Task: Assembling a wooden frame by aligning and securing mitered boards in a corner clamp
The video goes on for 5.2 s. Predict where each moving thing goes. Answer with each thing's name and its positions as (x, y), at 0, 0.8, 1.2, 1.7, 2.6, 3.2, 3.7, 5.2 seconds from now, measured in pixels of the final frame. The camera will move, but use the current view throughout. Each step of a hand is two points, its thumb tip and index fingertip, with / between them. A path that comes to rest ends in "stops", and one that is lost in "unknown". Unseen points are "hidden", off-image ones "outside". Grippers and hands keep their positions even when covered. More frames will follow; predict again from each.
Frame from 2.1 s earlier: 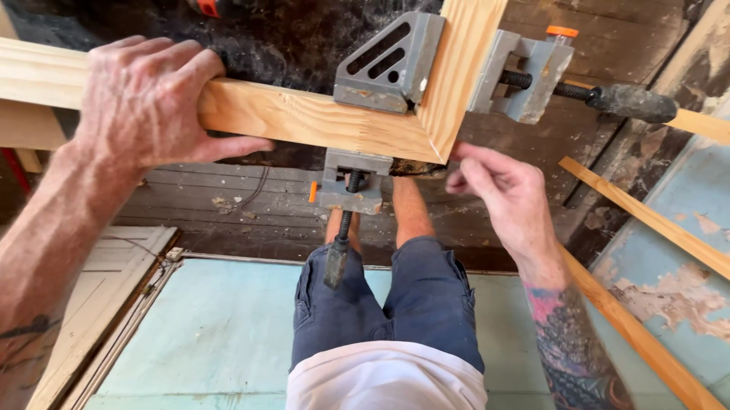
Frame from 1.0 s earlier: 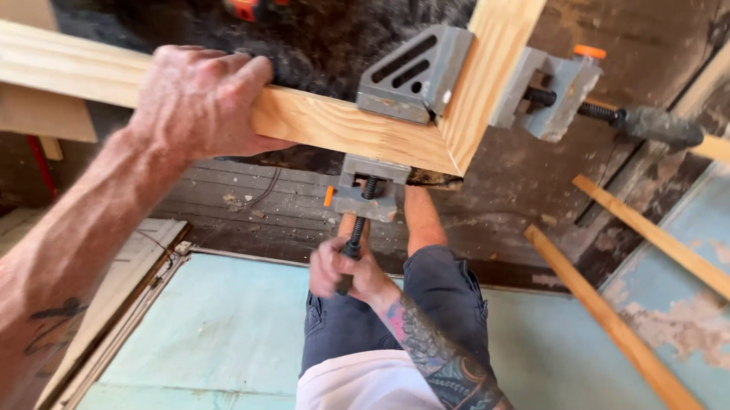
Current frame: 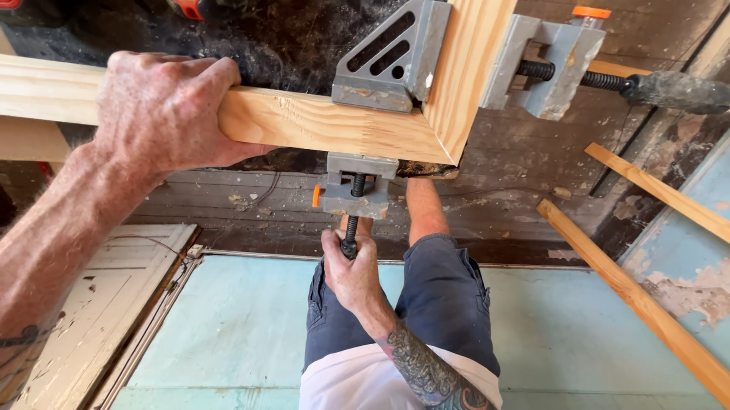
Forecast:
left hand: (275, 136)/(208, 102) (276, 139)/(210, 99) (280, 131)/(210, 99) (279, 135)/(214, 97) (282, 141)/(214, 99) (283, 143)/(208, 96) (282, 137)/(211, 96) (264, 150)/(226, 103)
right hand: (326, 231)/(342, 259) (321, 235)/(334, 266) (351, 235)/(339, 246) (464, 163)/(452, 172) (459, 165)/(446, 164) (468, 170)/(458, 150) (461, 163)/(460, 144) unknown

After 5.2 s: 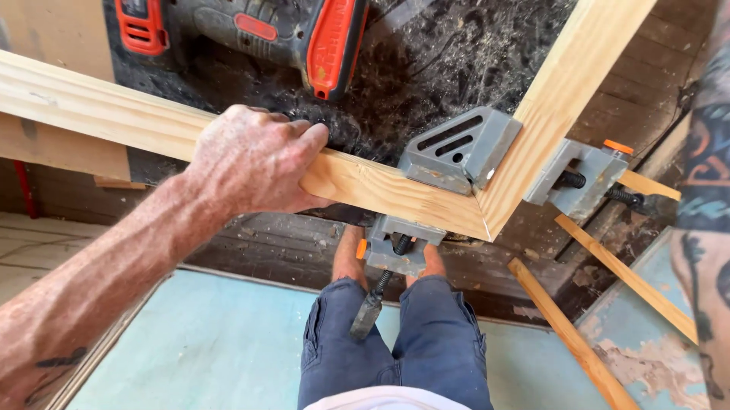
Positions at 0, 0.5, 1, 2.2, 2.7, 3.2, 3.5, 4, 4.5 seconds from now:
grey metal corner clamp: (459, 159) (459, 159) (459, 159) (456, 147) (425, 132) (415, 122) stops
mitered pine board: (319, 173) (322, 173) (322, 168) (324, 165) (309, 155) (306, 150) (296, 147) stops
mitered pine board: (566, 91) (566, 91) (566, 91) (553, 105) (498, 115) (494, 115) (477, 124) (471, 139) (474, 139)
left hand: (327, 202)/(303, 156) (330, 193)/(298, 152) (329, 186)/(299, 149) (335, 185)/(297, 144) (326, 193)/(282, 136) (316, 188)/(305, 130) (287, 164)/(293, 119) (280, 171)/(282, 135) (292, 159)/(302, 128)

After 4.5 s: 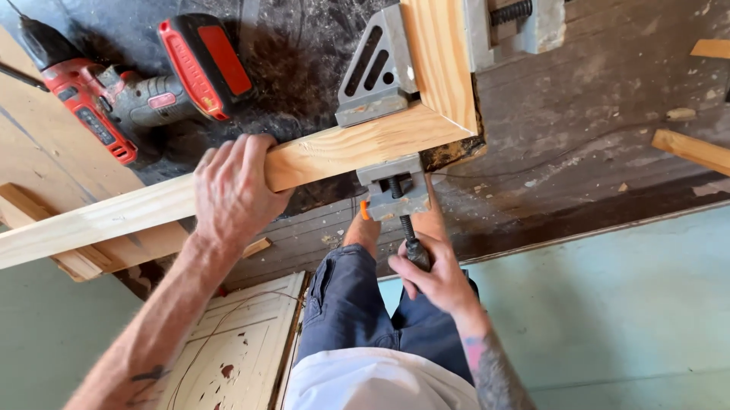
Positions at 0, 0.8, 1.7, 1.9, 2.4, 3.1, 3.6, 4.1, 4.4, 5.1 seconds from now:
grey metal corner clamp: (381, 80) (376, 81) (386, 75) (386, 76) (394, 71) (391, 76) (397, 77) (401, 76) (394, 72) (382, 79)
mitered pine board: (279, 166) (279, 169) (284, 165) (285, 163) (287, 161) (288, 163) (289, 163) (290, 161) (292, 160) (358, 170)
mitered pine board: (440, 55) (438, 58) (445, 46) (449, 52) (460, 47) (460, 51) (464, 40) (469, 37) (459, 7) outside
left hand: (284, 176)/(269, 149) (284, 188)/(264, 161) (282, 187)/(266, 158) (283, 186)/(266, 157) (284, 178)/(267, 152) (281, 181)/(267, 156) (284, 178)/(268, 155) (286, 177)/(268, 154) (287, 178)/(267, 152) (487, 156)/(417, 128)
right hand: (390, 260)/(399, 266) (392, 247)/(405, 268) (391, 249)/(400, 259) (384, 248)/(403, 250) (402, 252)/(422, 265) (389, 234)/(400, 260) (382, 248)/(400, 265) (390, 246)/(402, 263) (381, 273)/(393, 244) (623, 8)/outside

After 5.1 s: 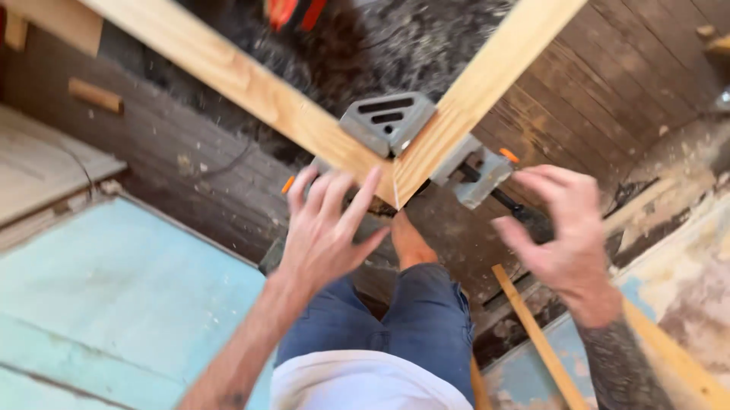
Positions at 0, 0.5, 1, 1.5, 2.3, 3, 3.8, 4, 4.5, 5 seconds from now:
grey metal corner clamp: (389, 125) (389, 125) (389, 125) (389, 125) (389, 125) (389, 125) (407, 106) (416, 105) (416, 86) (396, 106)
mitered pine board: (497, 71) (497, 71) (497, 71) (497, 71) (497, 71) (497, 71) (497, 71) outside (530, 9) (513, 2)
left hand: (388, 223)/(376, 172) (389, 229)/(391, 165) (399, 257)/(385, 207) (378, 227)/(368, 179) (407, 241)/(386, 193) (444, 405)/(468, 308) (561, 202)/(551, 206) (546, 187)/(554, 210) (551, 180)/(553, 186) (545, 184)/(552, 217)
right hand: (498, 219)/(520, 177) (535, 230)/(540, 213) (537, 270)/(551, 244) (532, 295)/(552, 268) (546, 286)/(552, 269) (440, 375)/(431, 290) (556, 86)/(508, 22) (499, 26)/(534, 8) (457, 32)/(511, 52) (452, 20)/(512, 33)

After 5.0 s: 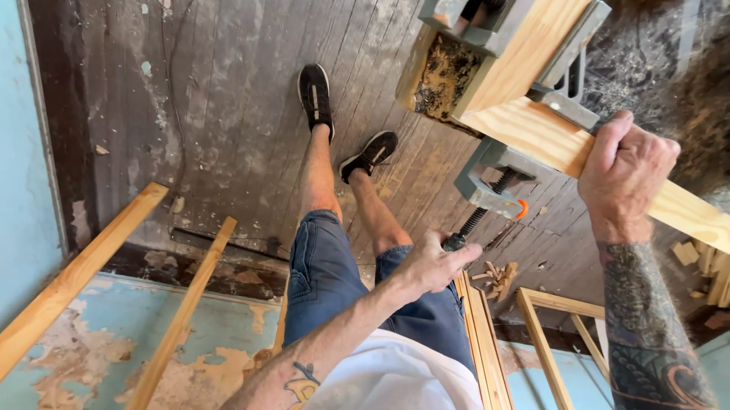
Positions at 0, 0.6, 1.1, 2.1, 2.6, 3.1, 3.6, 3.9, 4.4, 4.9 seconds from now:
mitered pine board: (573, 150) (570, 150) (570, 149) (572, 145) (636, 158) stops
left hand: (480, 247)/(452, 267) (486, 155)/(465, 141) (463, 126)/(443, 95) (468, 117)/(451, 92) (468, 116)/(450, 92) (461, 127)/(491, 46) unknown
right hand: (627, 113)/(623, 169) (627, 115)/(621, 171) (625, 114)/(624, 166) (619, 106)/(617, 164) (511, 140)/(601, 65) (488, 132)/(568, 68) (479, 147)/(560, 92) (479, 154)/(461, 151) (479, 131)/(449, 137) (472, 129)/(449, 148)

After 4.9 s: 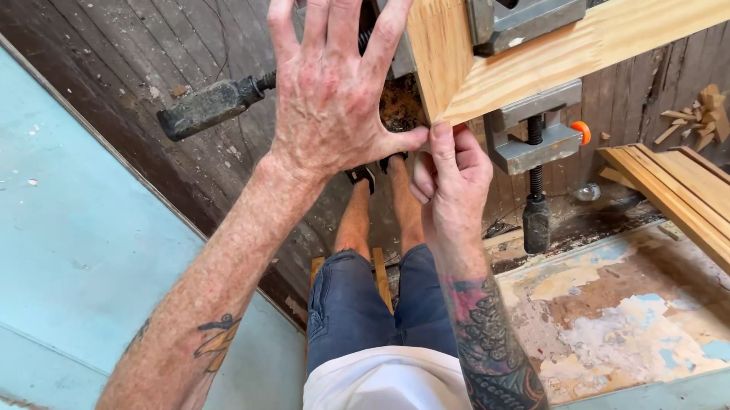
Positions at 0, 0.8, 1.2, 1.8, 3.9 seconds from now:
mitered pine board: (599, 41) (599, 41) (599, 41) (599, 41) outside
left hand: (456, 122)/outside (453, 132)/outside (453, 129)/outside (463, 137)/outside (473, 128)/outside
right hand: (440, 128)/(436, 155) (446, 142)/(437, 151) (441, 128)/(435, 144) (433, 174)/(427, 188) outside

